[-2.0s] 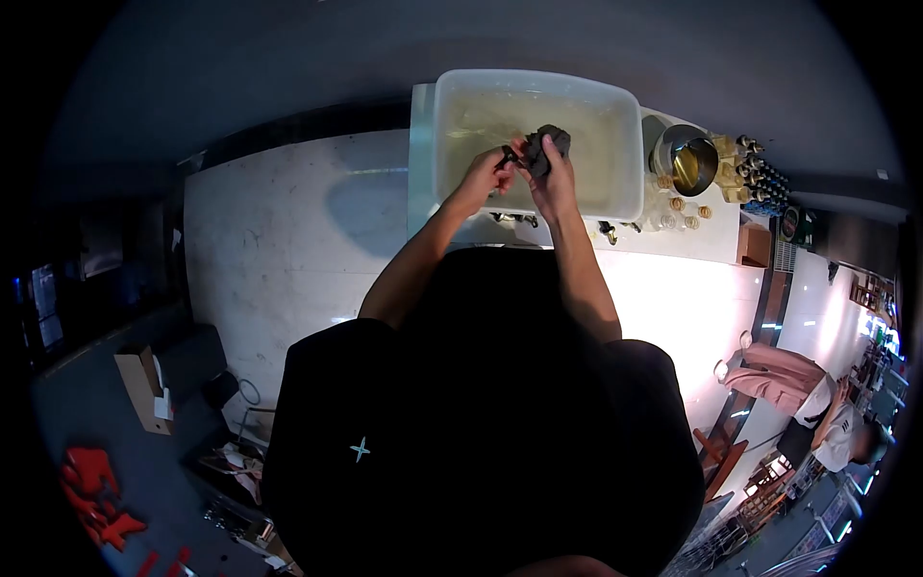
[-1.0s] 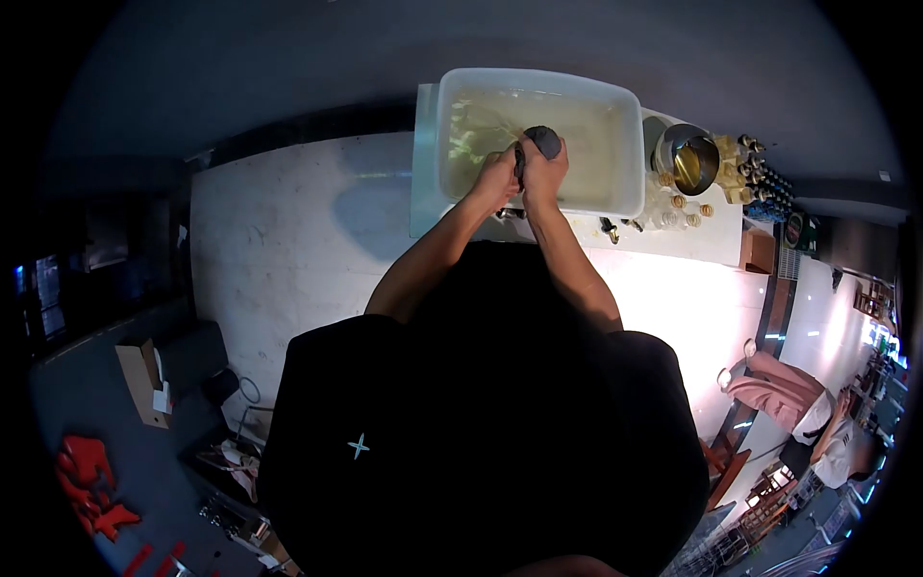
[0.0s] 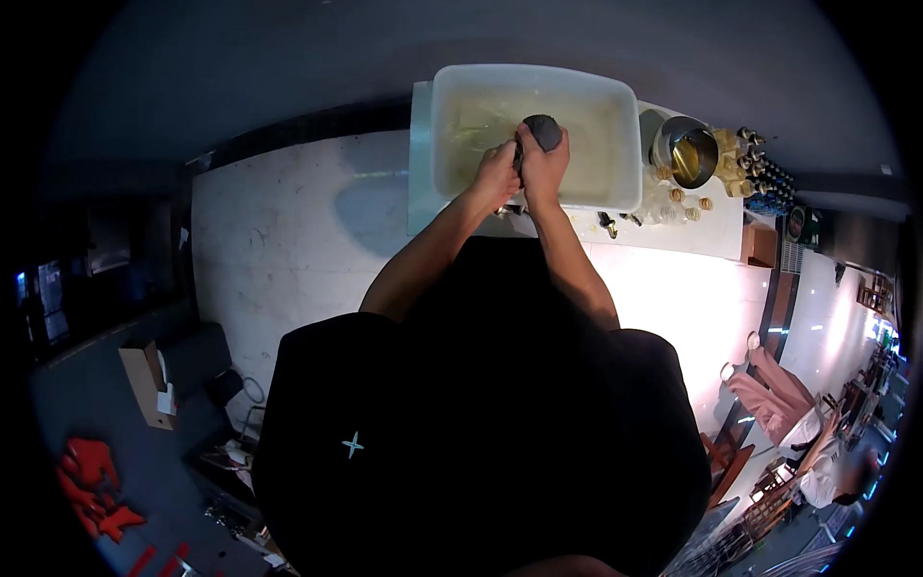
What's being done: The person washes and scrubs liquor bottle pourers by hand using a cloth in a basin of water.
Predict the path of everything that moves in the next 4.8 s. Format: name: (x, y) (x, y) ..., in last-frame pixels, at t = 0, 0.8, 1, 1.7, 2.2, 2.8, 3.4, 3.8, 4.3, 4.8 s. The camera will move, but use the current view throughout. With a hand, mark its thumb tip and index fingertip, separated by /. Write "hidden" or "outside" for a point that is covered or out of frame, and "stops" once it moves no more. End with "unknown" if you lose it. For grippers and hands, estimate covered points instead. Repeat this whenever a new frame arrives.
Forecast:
dark gray cloth: (539, 133) (550, 143) (545, 141) (563, 152) (554, 139) (539, 175) (528, 145) (515, 132) (533, 130) (550, 132)
black bottle pourer: (511, 157) (517, 161) (520, 162) (518, 165) (505, 152) (498, 150) (502, 150) (510, 149) (519, 149) (529, 148)
right hand: (523, 127)/(539, 127) (542, 133)/(542, 131) (536, 135)/(540, 131) (588, 139)/(556, 137) (576, 125)/(545, 122) (534, 193)/(537, 181) (532, 144)/(524, 122) (523, 125)/(513, 114) (520, 132)/(539, 102) (536, 127)/(546, 126)

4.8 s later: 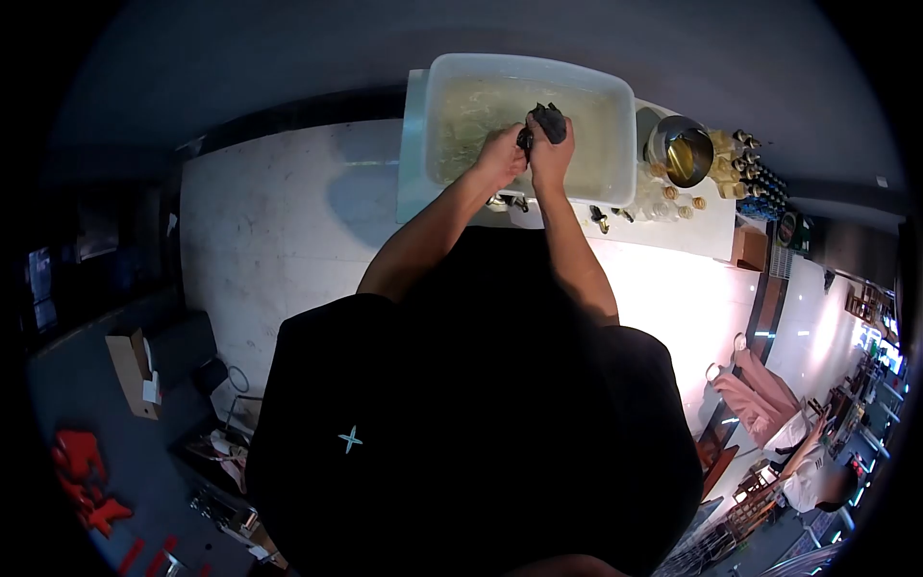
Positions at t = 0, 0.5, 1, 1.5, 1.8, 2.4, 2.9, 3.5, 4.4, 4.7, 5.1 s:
dark gray cloth: (547, 123) (539, 125) (561, 122) (554, 123) (571, 130) (554, 125) (545, 152) (547, 142) (527, 140) (510, 143) (493, 149)
black bottle pourer: (524, 138) (523, 135) (523, 131) (524, 130) (524, 130) (526, 136) (500, 127) (512, 128) (505, 126) hidden hidden
left hand: (518, 124)/(516, 142) (519, 118)/(529, 132) (526, 119)/(525, 136) (526, 122)/(522, 143) (530, 120)/(525, 136) (524, 117)/(525, 134) (507, 112)/(493, 137) (513, 116)/(503, 135) (495, 117)/(532, 124) (487, 121)/(518, 123) (471, 126)/(501, 131)
right hand: (532, 117)/(543, 117) (525, 117)/(534, 116) (554, 111)/(553, 111) (536, 114)/(549, 111) (566, 119)/(555, 114) (552, 111)/(551, 112) (541, 130)/(541, 120) (528, 128)/(532, 123) (559, 122)/(544, 108) (551, 127)/(540, 118) (549, 165)/(541, 159)

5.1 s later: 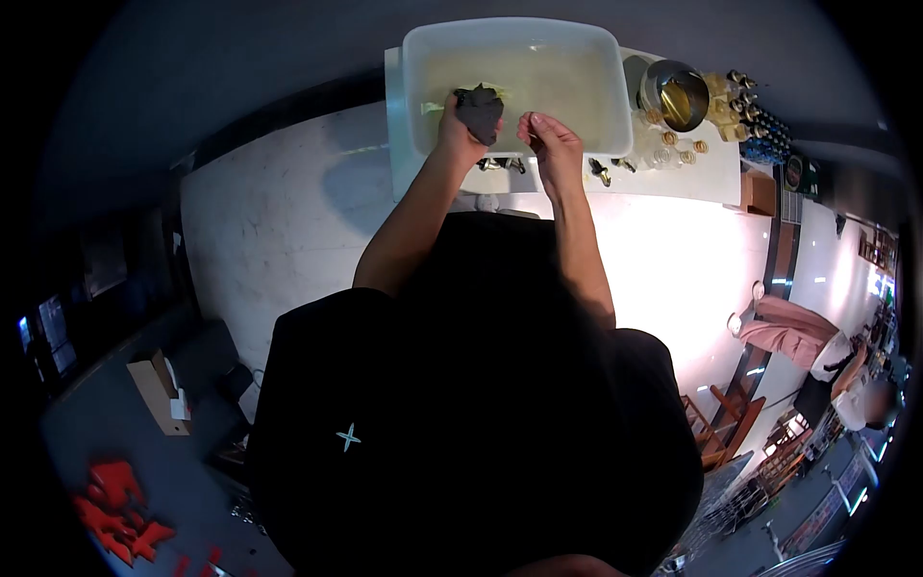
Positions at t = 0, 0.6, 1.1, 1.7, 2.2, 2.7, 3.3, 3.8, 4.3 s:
dark gray cloth: (479, 113) (485, 124) (486, 119) (489, 116) (489, 114) (489, 115) (506, 111) (549, 106) (535, 132)
black bottle pourer: hidden hidden hidden hidden hidden hidden hidden (510, 113) (509, 132)
left hand: (453, 93)/(484, 93) (459, 105)/(492, 105) (460, 98)/(494, 98) (467, 96)/(498, 98) (464, 95)/(494, 95) (464, 93)/(495, 93) (476, 88)/(506, 88) (516, 111)/(501, 108) (509, 127)/(502, 123)
right hand: (536, 120)/(528, 115) (553, 175)/(550, 170) (560, 178)/(556, 180) (563, 187)/(560, 180) (566, 174)/(560, 175) (563, 181)/(556, 191) (546, 107)/(548, 102) (545, 112)/(552, 96) (535, 142)/(536, 127)

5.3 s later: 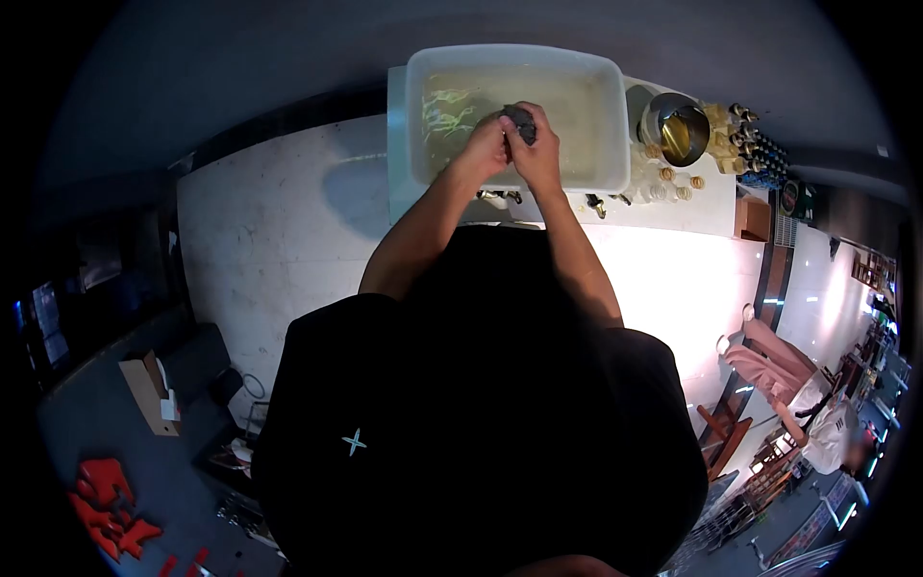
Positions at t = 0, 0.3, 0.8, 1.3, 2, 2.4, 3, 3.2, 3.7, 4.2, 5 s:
dark gray cloth: (519, 123) (548, 108) (520, 109) (541, 96) (548, 118) (570, 117) (551, 129) (554, 129) (525, 108) (528, 122) (520, 126)
black bottle pourer: (513, 139) (516, 129) (515, 128) (513, 126) (516, 114) (520, 116) (519, 117) (519, 115) (514, 122) (510, 127) (507, 136)
left hand: (511, 110)/(521, 115) (520, 109)/(524, 119) (512, 107)/(524, 113) (520, 106)/(518, 123) (518, 85)/(513, 111) (525, 89)/(515, 106) (521, 91)/(516, 104) (517, 91)/(514, 107) (526, 109)/(531, 122) (505, 118)/(509, 126) (512, 142)/(515, 148)
right hand: (506, 122)/(519, 106) (539, 100)/(548, 99) (505, 108)/(519, 101) (540, 86)/(543, 88) (531, 115)/(542, 109) (558, 107)/(568, 101) (526, 124)/(529, 118) (534, 119)/(534, 117) (525, 86)/(527, 93) (529, 95)/(528, 108) (514, 114)/(515, 116)

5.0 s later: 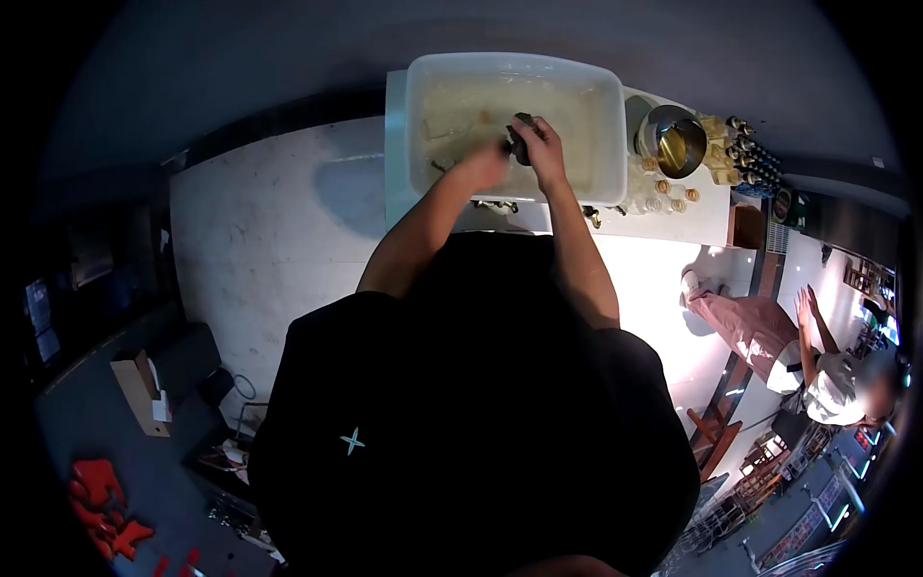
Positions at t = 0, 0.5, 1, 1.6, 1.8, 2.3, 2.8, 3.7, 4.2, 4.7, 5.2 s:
dark gray cloth: (521, 137) (531, 120) (526, 119) (514, 115) (534, 111) (519, 127) (515, 112) (518, 123) (539, 145) (531, 149) (536, 138)
black bottle pourer: (506, 146) (513, 141) (511, 140) (509, 138) (508, 137) hidden hidden hidden (497, 150) (507, 135) (495, 127)
left hand: (510, 152)/(514, 158) (512, 121)/(516, 133) (510, 115)/(519, 125) (511, 112)/(516, 127) (507, 120)/(513, 134) (500, 117)/(515, 119) (508, 122)/(522, 127) (504, 127)/(515, 137) (500, 156)/(494, 151) (507, 142)/(511, 134) (503, 135)/(505, 120)
right hand: (515, 125)/(516, 127) (524, 112)/(526, 119) (511, 113)/(518, 112) (501, 113)/(508, 105) (521, 101)/(526, 94) (505, 125)/(515, 116) (502, 116)/(503, 110) (510, 114)/(512, 111) (540, 131)/(540, 133) (532, 132)/(529, 132) (522, 134)/(536, 121)

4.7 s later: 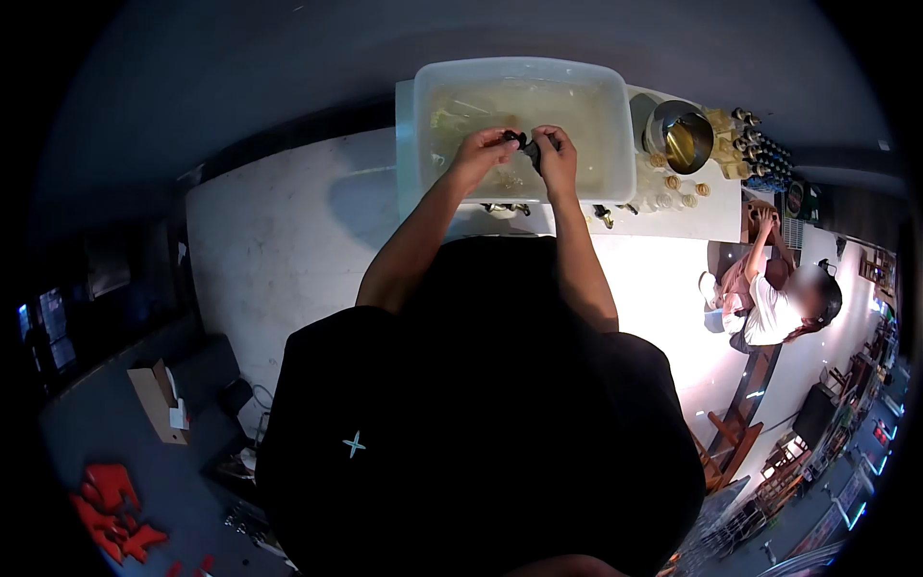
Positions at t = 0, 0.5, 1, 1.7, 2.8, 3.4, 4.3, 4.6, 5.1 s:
dark gray cloth: (538, 150) (542, 139) (537, 167) (528, 147) (550, 144) (518, 132) (527, 122) (497, 146) (505, 143)
black bottle pourer: (513, 137) (501, 130) (500, 135) (500, 148) (499, 146) (498, 149) (489, 142) hidden hidden
left hand: (514, 145)/(518, 136) (509, 138)/(511, 123) (507, 144)/(502, 131) (496, 131)/(494, 150) (493, 126)/(498, 146) (499, 132)/(501, 144) (483, 127)/(492, 129) (483, 123)/(499, 126) (489, 124)/(505, 130)
right hand: (538, 133)/(535, 134) (528, 135)/(542, 123) (526, 167)/(535, 161) (543, 129)/(546, 129) (554, 120)/(543, 132) (521, 121)/(520, 113) (545, 108)/(550, 112) (507, 139)/(503, 133) (504, 137)/(508, 119)

